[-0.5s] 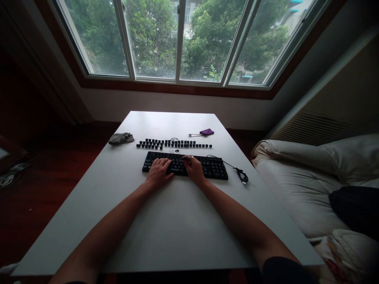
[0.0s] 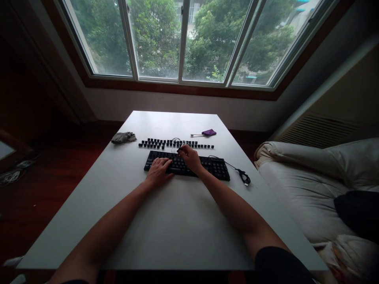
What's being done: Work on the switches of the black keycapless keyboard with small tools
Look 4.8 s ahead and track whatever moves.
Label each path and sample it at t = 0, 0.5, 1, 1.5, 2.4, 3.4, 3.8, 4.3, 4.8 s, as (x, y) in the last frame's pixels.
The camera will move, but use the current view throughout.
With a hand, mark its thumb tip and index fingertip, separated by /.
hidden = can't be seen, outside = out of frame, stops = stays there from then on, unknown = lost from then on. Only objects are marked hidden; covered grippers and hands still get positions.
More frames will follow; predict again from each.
left hand: (173, 173)/(174, 161) (173, 174)/(174, 161) (174, 172)/(175, 162) (174, 170)/(174, 162) (170, 164)/(170, 160) (169, 166)/(171, 162) (169, 166)/(171, 157) (171, 166)/(173, 161) (168, 161)/(169, 157)
right hand: (180, 151)/(180, 150) (179, 150)/(179, 150) (177, 155)/(175, 154) (178, 156)/(176, 153) (177, 155)/(178, 153) (175, 157)/(176, 157) (176, 157)/(176, 156) stops

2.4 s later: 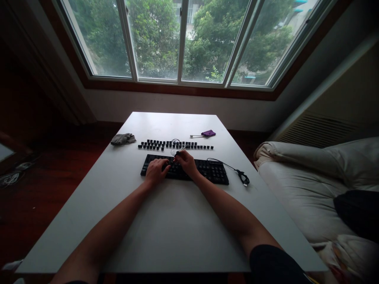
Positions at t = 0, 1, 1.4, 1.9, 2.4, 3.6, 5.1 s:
black keycap: (171, 161) (170, 163) (170, 162) (172, 164) (167, 163) (167, 148) (166, 149)
left hand: (169, 166)/(169, 161) (169, 168)/(170, 164) (169, 168)/(171, 159) (170, 168)/(172, 163) (167, 162)/(168, 158) (168, 150)/(170, 148) (167, 150)/(167, 147)

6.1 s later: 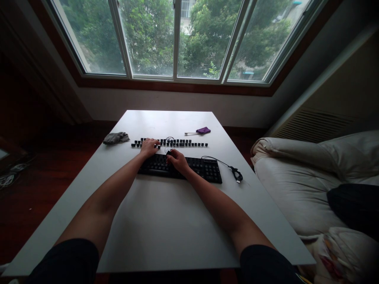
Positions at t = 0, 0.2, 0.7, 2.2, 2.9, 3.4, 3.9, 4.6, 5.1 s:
black keycap: hidden hidden hidden hidden hidden (168, 154) (162, 158) stops
left hand: (157, 148)/(160, 145) (160, 148)/(161, 146) (159, 146)/(160, 145) (166, 175)/(167, 163) (166, 175)/(167, 163) (166, 175)/(167, 163) (161, 164)/(161, 160) (159, 161)/(162, 159) (161, 162)/(162, 155)

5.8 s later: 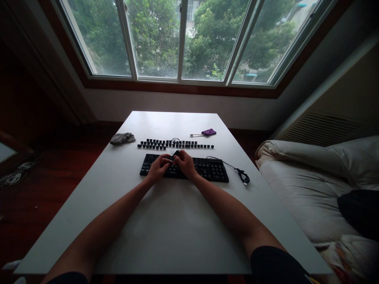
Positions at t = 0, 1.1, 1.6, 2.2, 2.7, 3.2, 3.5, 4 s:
black keycap: (171, 160) (169, 160) (166, 147) stops
left hand: (171, 164)/(171, 156) (169, 162)/(170, 160) (165, 147)/(165, 147) (172, 147)/(171, 147) (170, 147)/(169, 147) (165, 148)/(168, 148) (168, 159)/(170, 158) (179, 172)/(177, 163)

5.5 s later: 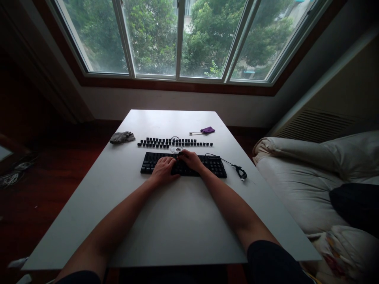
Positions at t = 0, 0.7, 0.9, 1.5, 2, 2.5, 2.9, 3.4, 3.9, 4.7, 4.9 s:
black keycap and switch puller: (180, 153) (186, 146) (187, 146) (179, 151) stops
left hand: (179, 175)/(178, 163) (178, 175)/(177, 163) (179, 174)/(177, 163) (173, 160)/(173, 158) (173, 161)/(172, 154) (174, 163)/(177, 159) stops
right hand: (180, 157)/(180, 156) (185, 150)/(184, 151) (187, 147)/(187, 149) (177, 156)/(177, 155) (178, 154)/(179, 155) (179, 154)/(181, 156) (178, 154)/(180, 155) stops

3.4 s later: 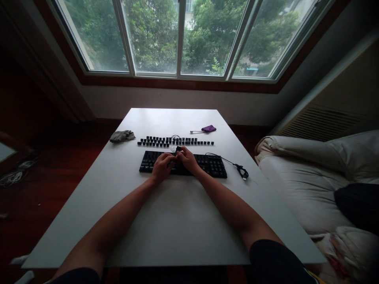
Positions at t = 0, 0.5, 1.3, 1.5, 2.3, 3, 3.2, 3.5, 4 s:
black keycap and switch puller: (178, 149) (177, 150) (178, 149) (178, 149) (179, 149) (186, 146) stops
right hand: (177, 152)/(178, 153) (177, 154)/(177, 154) (177, 153)/(178, 153) (177, 152)/(179, 153) (177, 152)/(179, 153) (185, 148)/(186, 151) stops

